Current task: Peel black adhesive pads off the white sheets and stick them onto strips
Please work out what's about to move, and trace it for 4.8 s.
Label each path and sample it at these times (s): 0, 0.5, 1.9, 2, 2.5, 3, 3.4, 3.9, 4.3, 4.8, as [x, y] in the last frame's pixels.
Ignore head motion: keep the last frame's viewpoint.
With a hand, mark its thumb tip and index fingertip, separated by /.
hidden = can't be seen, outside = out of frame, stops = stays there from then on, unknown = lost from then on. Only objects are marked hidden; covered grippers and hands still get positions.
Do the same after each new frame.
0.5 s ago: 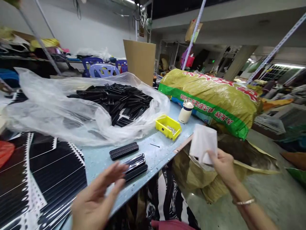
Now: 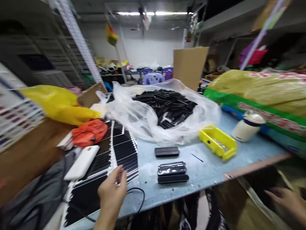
white sheet of black adhesive pads: [125, 155] [125, 155] [125, 155] [125, 155] [123, 168] [124, 166] [122, 168] [121, 165] [120, 162] [116, 156]
black charging cable: [76, 210] [76, 210] [76, 210] outside outside stops

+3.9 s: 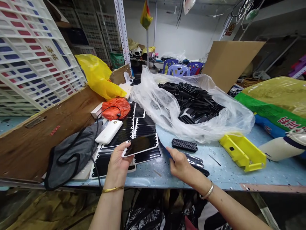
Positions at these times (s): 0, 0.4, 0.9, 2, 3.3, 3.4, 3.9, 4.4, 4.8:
white sheet of black adhesive pads: [142, 142] [143, 139] [143, 132] [151, 155] [153, 149] [152, 149] [153, 150] [154, 148] [156, 150]
left hand: [132, 143]/[129, 141] [134, 140]/[131, 136] [134, 130]/[131, 126] [151, 187]/[151, 193] [156, 186]/[152, 197] [157, 187]/[153, 195] [155, 179]/[152, 189] [156, 178]/[153, 188] [156, 178]/[154, 184]
right hand: [172, 159]/[163, 149] [158, 175]/[162, 174] [155, 174]/[155, 171] [169, 184]/[166, 179] [151, 189]/[154, 188] [152, 188]/[154, 185] [152, 189]/[154, 187] [154, 183]/[155, 186] [157, 190]/[158, 188]

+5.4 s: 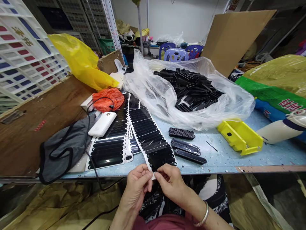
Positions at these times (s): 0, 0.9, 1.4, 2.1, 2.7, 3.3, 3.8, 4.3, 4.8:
black adhesive pad: hidden [178, 138] [184, 133] [183, 125] [202, 135] [194, 139] [188, 130] [181, 135] [180, 136]
black plastic strip: [185, 143] [185, 143] [185, 143] [185, 143] [185, 143] [184, 148] [181, 133] [180, 136] [180, 137]
left hand: [155, 170]/[153, 171] [151, 147]/[157, 155] [170, 126]/[167, 132] [177, 120]/[173, 125] [178, 138]/[177, 139] [171, 144]/[169, 145] [171, 135]/[170, 134] [171, 136]/[173, 133] [172, 136]/[173, 134]
right hand: [156, 172]/[156, 177] [203, 149]/[197, 144] [198, 139]/[195, 132] [189, 128]/[187, 128] [206, 140]/[203, 141] [197, 143]/[195, 143] [194, 133]/[192, 133] [190, 137]/[188, 135] [189, 137]/[186, 136]

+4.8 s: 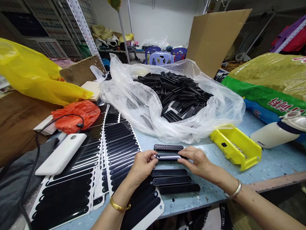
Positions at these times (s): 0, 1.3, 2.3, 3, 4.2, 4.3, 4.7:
left hand: [158, 160]/[160, 156] [159, 154]/[159, 154] [160, 153]/[159, 156] stops

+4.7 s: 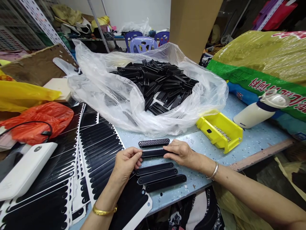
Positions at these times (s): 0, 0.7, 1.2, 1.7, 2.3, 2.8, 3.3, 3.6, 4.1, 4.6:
black adhesive pad: [153, 153] [157, 152] [166, 152] stops
black plastic strip: [153, 154] [157, 153] [163, 153] stops
thin black pick tool: hidden hidden [192, 148] [183, 152] [174, 152] [172, 152] [171, 152] [171, 152] [183, 144] [187, 141]
left hand: [145, 151]/[143, 153] [143, 152]/[143, 151] [163, 156]/[168, 153] [167, 155]/[166, 155] [168, 155]/[166, 155] [167, 155]/[165, 156] [167, 155]/[165, 157] [167, 155]/[165, 157] stops
right hand: [165, 157]/[161, 149] [173, 156]/[172, 146] [189, 147]/[191, 150] [184, 151]/[182, 153] [177, 151]/[176, 156] [175, 152]/[174, 158] [175, 153]/[173, 160] [174, 152]/[172, 160] [185, 145]/[181, 149] [184, 141]/[184, 146]

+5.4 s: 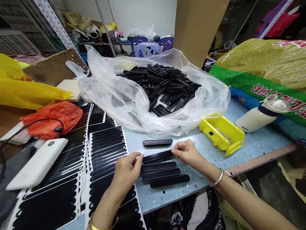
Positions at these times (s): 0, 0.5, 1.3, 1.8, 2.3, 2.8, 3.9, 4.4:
left hand: [141, 155]/[143, 156] [146, 156]/[149, 158] stops
right hand: [171, 150]/[175, 155] [172, 148]/[175, 153] [172, 147]/[175, 151] [171, 147]/[174, 150] [171, 147]/[174, 150] [172, 147]/[174, 150] [170, 146]/[174, 150] [171, 142]/[173, 145]

